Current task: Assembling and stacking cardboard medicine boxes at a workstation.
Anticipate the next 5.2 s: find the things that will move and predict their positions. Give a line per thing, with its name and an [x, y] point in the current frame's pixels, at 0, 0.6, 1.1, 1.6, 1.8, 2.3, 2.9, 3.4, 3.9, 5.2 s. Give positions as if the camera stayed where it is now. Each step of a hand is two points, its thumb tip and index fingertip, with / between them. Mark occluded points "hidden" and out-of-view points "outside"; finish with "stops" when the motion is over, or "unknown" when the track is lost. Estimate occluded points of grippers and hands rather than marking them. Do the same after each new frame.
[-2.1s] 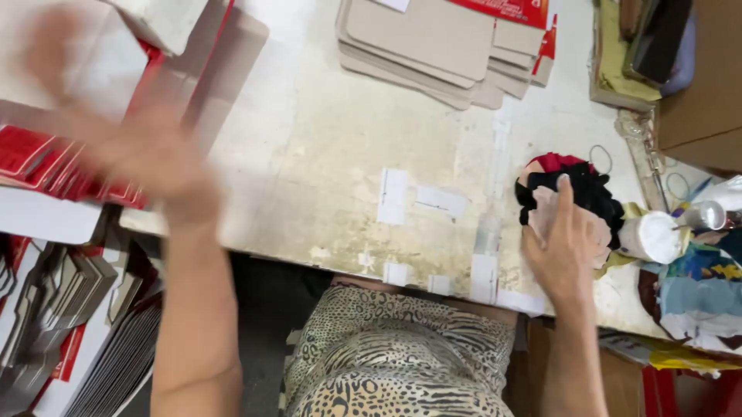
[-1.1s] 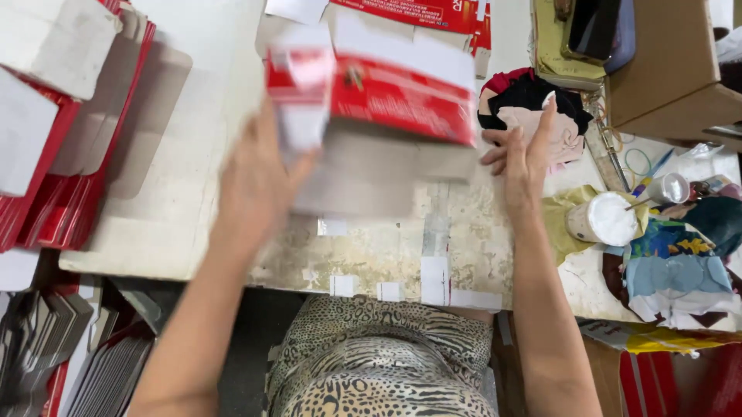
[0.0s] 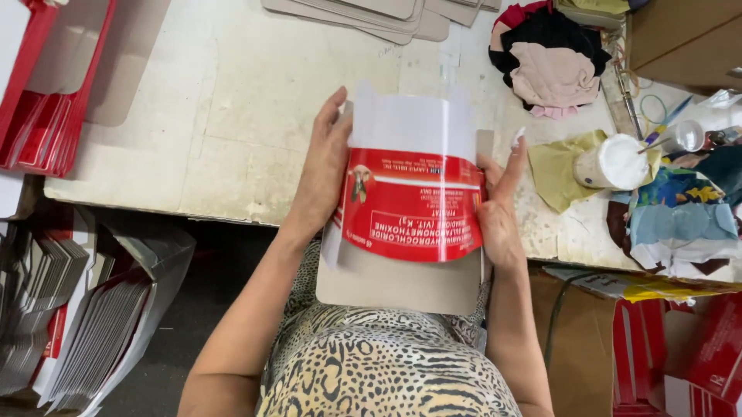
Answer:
red and white medicine carton: [408, 206] [405, 200] [413, 195] [413, 198] [411, 199] [406, 200] [400, 209] [390, 210] [391, 203] [376, 237]
left hand: [339, 127]/[356, 105] [301, 130]/[323, 126] [314, 161]/[279, 92] [351, 191]/[323, 133] [351, 191]/[322, 131] [347, 193]/[318, 133] [346, 194]/[309, 160] [346, 196]/[307, 160] [412, 119]/[425, 73] [383, 212]/[372, 214]
right hand: [494, 206]/[535, 146] [476, 171]/[558, 132] [481, 182]/[536, 128] [669, 194]/[631, 175] [679, 178]/[640, 164] [525, 158]/[507, 149] [428, 144]/[412, 126] [406, 153]/[380, 137] [476, 170]/[573, 141] [518, 180]/[533, 121]

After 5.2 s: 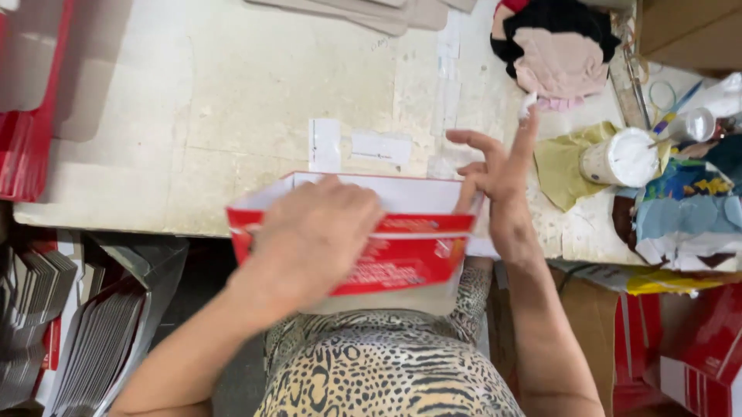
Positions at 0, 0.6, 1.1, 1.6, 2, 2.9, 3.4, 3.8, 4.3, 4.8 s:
red and white medicine carton: [365, 243] [374, 179] [374, 179] [454, 269] [465, 288] [220, 153] stops
red and white medicine carton: [354, 5] [354, 5] outside [362, 172] [412, 188] [384, 196] [353, 192] [377, 194] [386, 197] [386, 200]
left hand: [372, 216]/[360, 218] [381, 146]/[386, 97] [382, 147]/[387, 96] [359, 179]/[353, 145] [312, 176]/[302, 140] [287, 130]/[308, 109] [270, 149]/[243, 87] [324, 204]/[261, 126] [331, 207]/[280, 135] [330, 208]/[283, 137]
right hand: [514, 177]/[530, 109] [443, 102]/[445, 44] [369, 14]/outside [470, 211]/[486, 145] [551, 153]/[646, 113] [533, 142]/[550, 93] [428, 169]/[483, 113] [442, 164]/[509, 100] [634, 165]/[627, 139] [652, 166]/[652, 142]

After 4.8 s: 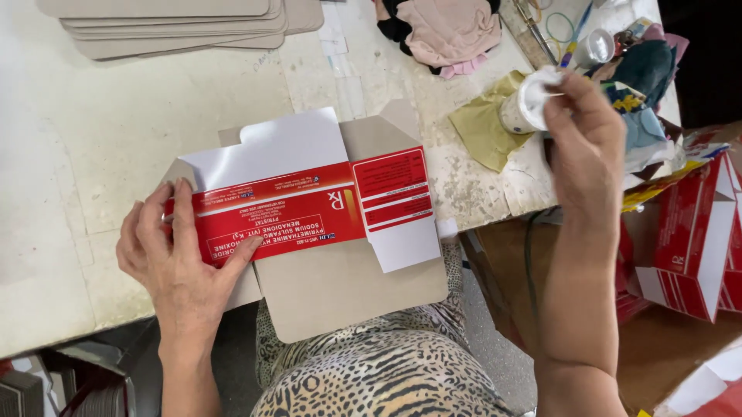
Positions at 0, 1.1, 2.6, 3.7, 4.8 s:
red and white medicine carton: [60, 256] [60, 256] [60, 256] [60, 256] [218, 179]
red and white medicine carton: [311, 220] [305, 219] [279, 246] [320, 261] [287, 244]
left hand: [263, 242]/[187, 191] [259, 237]/[185, 205] [265, 166]/[256, 139] [322, 231]/[299, 236] [279, 197]/[235, 142]
right hand: [550, 108]/[542, 86] [425, 105]/[424, 90] [343, 219]/[331, 98] [365, 151]/[341, 70] unknown

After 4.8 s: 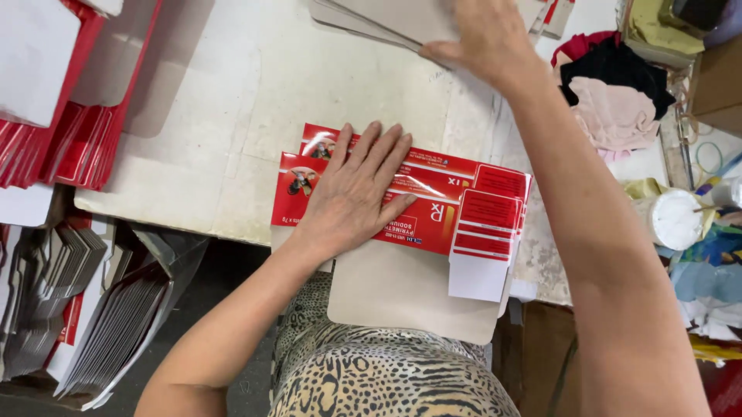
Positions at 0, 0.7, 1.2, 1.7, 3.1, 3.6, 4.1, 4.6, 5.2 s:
red and white medicine carton: [429, 164] [362, 139] [317, 121] stops
red and white medicine carton: [400, 237] [454, 304] [422, 169] stops
red and white medicine carton: hidden [423, 187] [535, 204] [440, 216] [418, 218] [416, 217] [407, 216] [402, 221] [428, 231]
left hand: [413, 194]/[403, 131] [400, 183]/[394, 141] [345, 138]/[332, 82] [297, 138]/[332, 96] [369, 217]/[321, 141] [371, 217]/[321, 141] [374, 210]/[325, 165] [371, 210]/[321, 171] [451, 141]/[464, 104]

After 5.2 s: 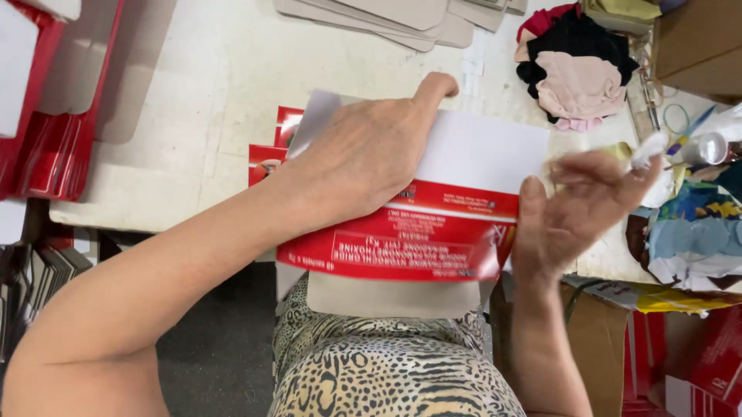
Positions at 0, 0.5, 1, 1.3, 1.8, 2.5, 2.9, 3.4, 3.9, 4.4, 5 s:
red and white medicine carton: [406, 220] [418, 234] [417, 245] [386, 240] [385, 225] [388, 225] [446, 285] [249, 189] stops
red and white medicine carton: [383, 12] [383, 12] [383, 12] [383, 12] [383, 12] outside [387, 174] [497, 178] [422, 196] [375, 197] [386, 198]
left hand: [423, 130]/[434, 92] [435, 235]/[425, 222] [447, 216]/[429, 202] [397, 204]/[379, 206] [394, 194]/[388, 126] [396, 187]/[386, 123] [364, 176]/[352, 124] [313, 126]/[292, 67] [293, 132]/[318, 91] [251, 112]/[270, 97] [299, 147]/[260, 88]
right hand: [519, 177]/[639, 145] [453, 194]/[462, 75] [440, 188]/[409, 87] [522, 168]/[535, 95] [426, 95]/[454, 19] [418, 56]/[392, 1] [509, 154]/[576, 87] [665, 157]/[720, 104] [554, 175]/[608, 96] [448, 164]/[531, 103] [442, 166]/[514, 107]

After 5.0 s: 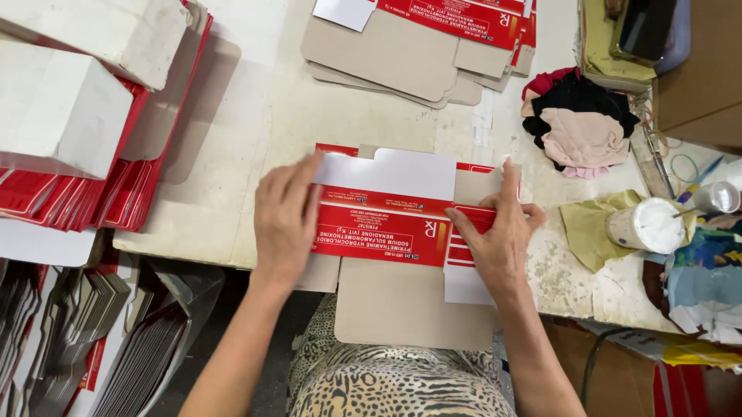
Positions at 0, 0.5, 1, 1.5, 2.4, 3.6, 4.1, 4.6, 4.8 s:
red and white medicine carton: [400, 241] [410, 245] [414, 246] [413, 246] [378, 255] [403, 267] [406, 284] [413, 284] [401, 272]
left hand: [327, 196]/[299, 149] [377, 248]/[315, 184] [377, 249]/[324, 186] [377, 247]/[324, 184] [372, 247]/[323, 207] [428, 249]/[408, 246] [435, 255]/[419, 241] [432, 258]/[411, 256] [394, 235]/[381, 234]
right hand: [450, 214]/[511, 164] [481, 213]/[533, 164] [541, 202]/[523, 190] [555, 194]/[564, 189] [460, 205]/[469, 170] [420, 214]/[389, 125] [437, 235]/[413, 167] [524, 203]/[538, 167] [499, 201]/[508, 171]

